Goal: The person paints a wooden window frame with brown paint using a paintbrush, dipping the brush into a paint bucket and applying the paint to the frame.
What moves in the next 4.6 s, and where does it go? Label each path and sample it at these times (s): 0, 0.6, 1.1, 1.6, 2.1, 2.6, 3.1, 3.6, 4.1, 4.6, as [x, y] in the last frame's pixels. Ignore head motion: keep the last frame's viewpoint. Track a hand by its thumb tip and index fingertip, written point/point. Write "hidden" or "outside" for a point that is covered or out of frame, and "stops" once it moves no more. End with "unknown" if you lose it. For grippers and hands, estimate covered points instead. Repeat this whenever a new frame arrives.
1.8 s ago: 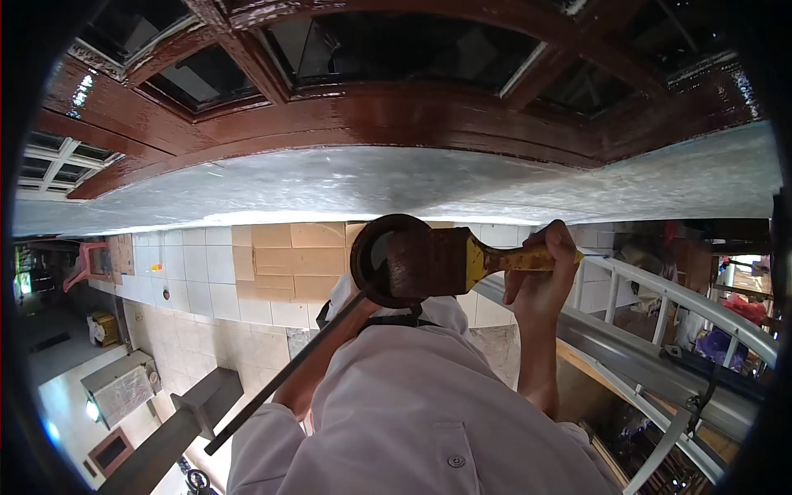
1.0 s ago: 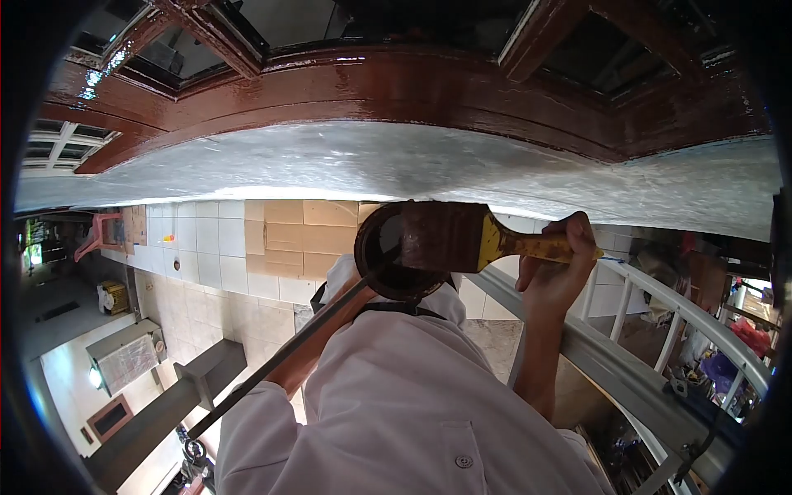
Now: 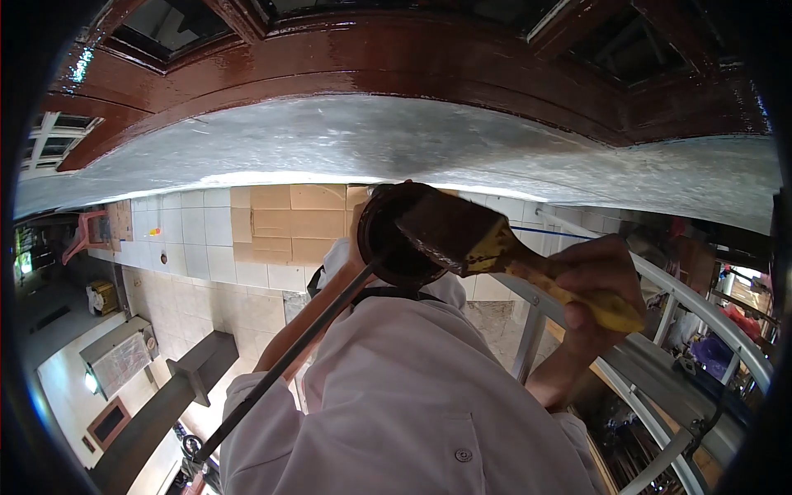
yellow-handled paintbrush: [505, 251] [447, 260] [422, 242] [414, 245] [418, 239] [441, 251] [470, 247] [462, 235] [475, 233] [463, 233]
right hand: [548, 305]/[563, 271] [467, 289]/[478, 268] [424, 270]/[430, 253] [417, 275]/[420, 257] [423, 267]/[427, 248] [463, 279]/[470, 262] [551, 288]/[539, 261] [538, 277]/[535, 240] [551, 290]/[546, 264] [540, 272]/[535, 268]

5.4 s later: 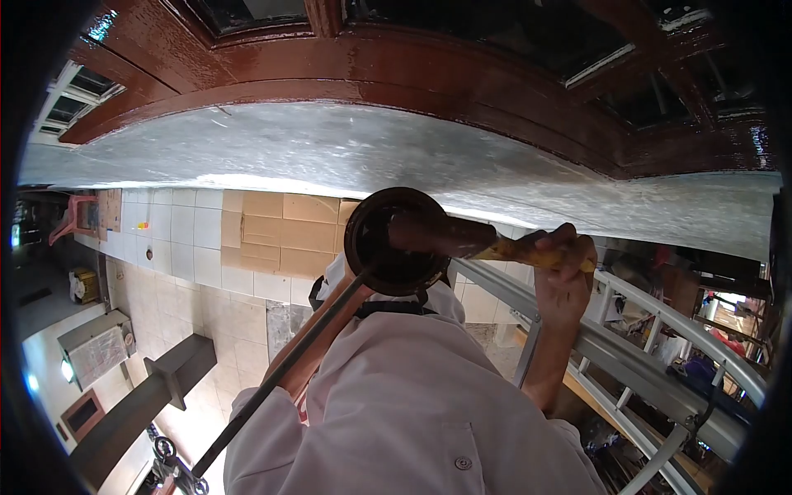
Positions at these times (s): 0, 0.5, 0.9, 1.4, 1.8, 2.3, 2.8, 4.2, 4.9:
yellow-handled paintbrush: [495, 245] [492, 240] [514, 252] [513, 236] [494, 251] [456, 262] [431, 263] [502, 256] [496, 223]
can of brown paint with stirring stick: [396, 241] [395, 243] [402, 242] [401, 243] [406, 246] [409, 248] [412, 250] hidden [409, 245]
right hand: [548, 274]/[557, 273] [556, 262]/[557, 253] [572, 224]/[556, 228] [572, 219]/[555, 225] [586, 261]/[570, 249] [469, 290]/[488, 270] [434, 292]/[443, 274] [598, 238]/[576, 238] [560, 212]/[547, 215]

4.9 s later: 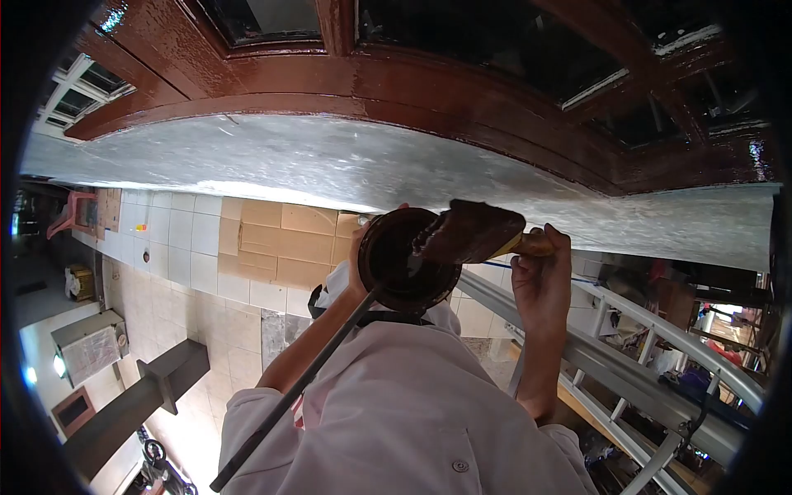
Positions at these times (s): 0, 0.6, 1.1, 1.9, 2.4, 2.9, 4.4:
yellow-handled paintbrush: [493, 239] [498, 241] [498, 248] [483, 220] [477, 227] [471, 256] [485, 232]
right hand: [555, 228]/[542, 231] [561, 231]/[546, 232] [566, 232]/[548, 236] [547, 217]/[524, 230] [562, 226]/[526, 229] [525, 268]/[528, 256] [538, 267]/[524, 247]

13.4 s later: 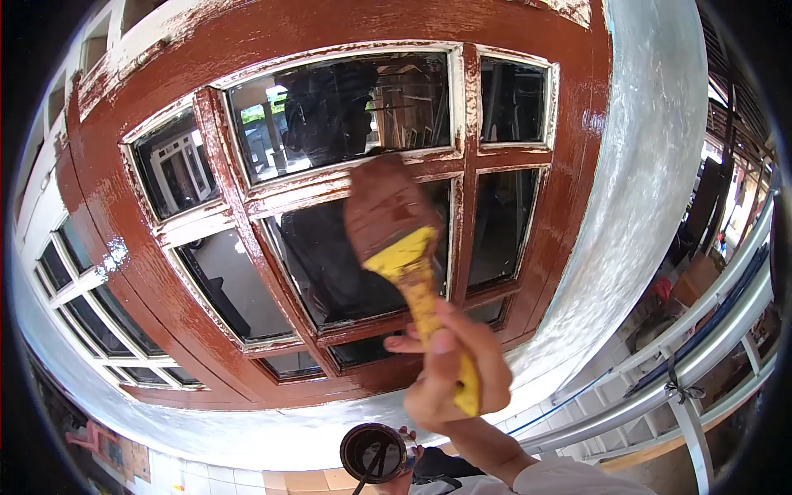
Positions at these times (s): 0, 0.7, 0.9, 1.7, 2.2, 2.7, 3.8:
yellow-handled paintbrush: [408, 270] [358, 284] [334, 275] [399, 247] [368, 267] [355, 263] [392, 253]
right hand: [450, 343]/[452, 304] [403, 351]/[402, 317] [395, 330]/[386, 298] [440, 307]/[445, 273] [399, 341]/[393, 320] [395, 343]/[380, 325] [448, 314]/[443, 297]

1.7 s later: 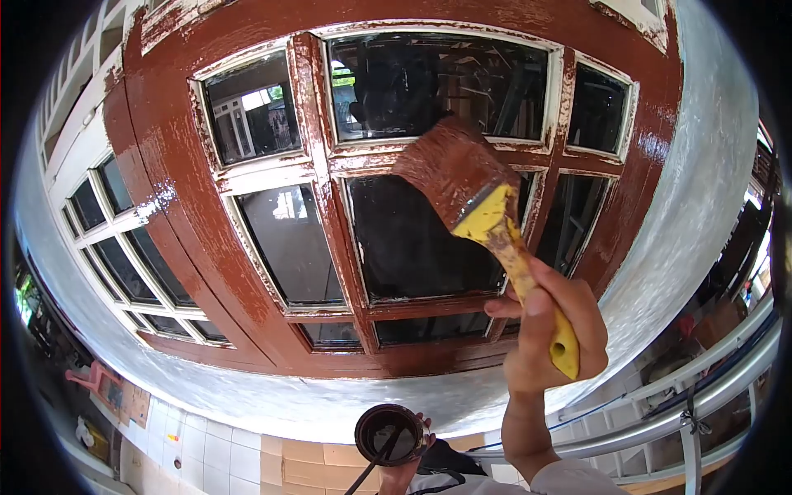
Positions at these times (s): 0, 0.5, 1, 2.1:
yellow-handled paintbrush: [493, 228] [458, 243] [443, 237] [481, 233]
right hand: [523, 293]/[534, 261] [469, 323]/[482, 299] [466, 324]/[464, 303] [522, 302]/[527, 283]

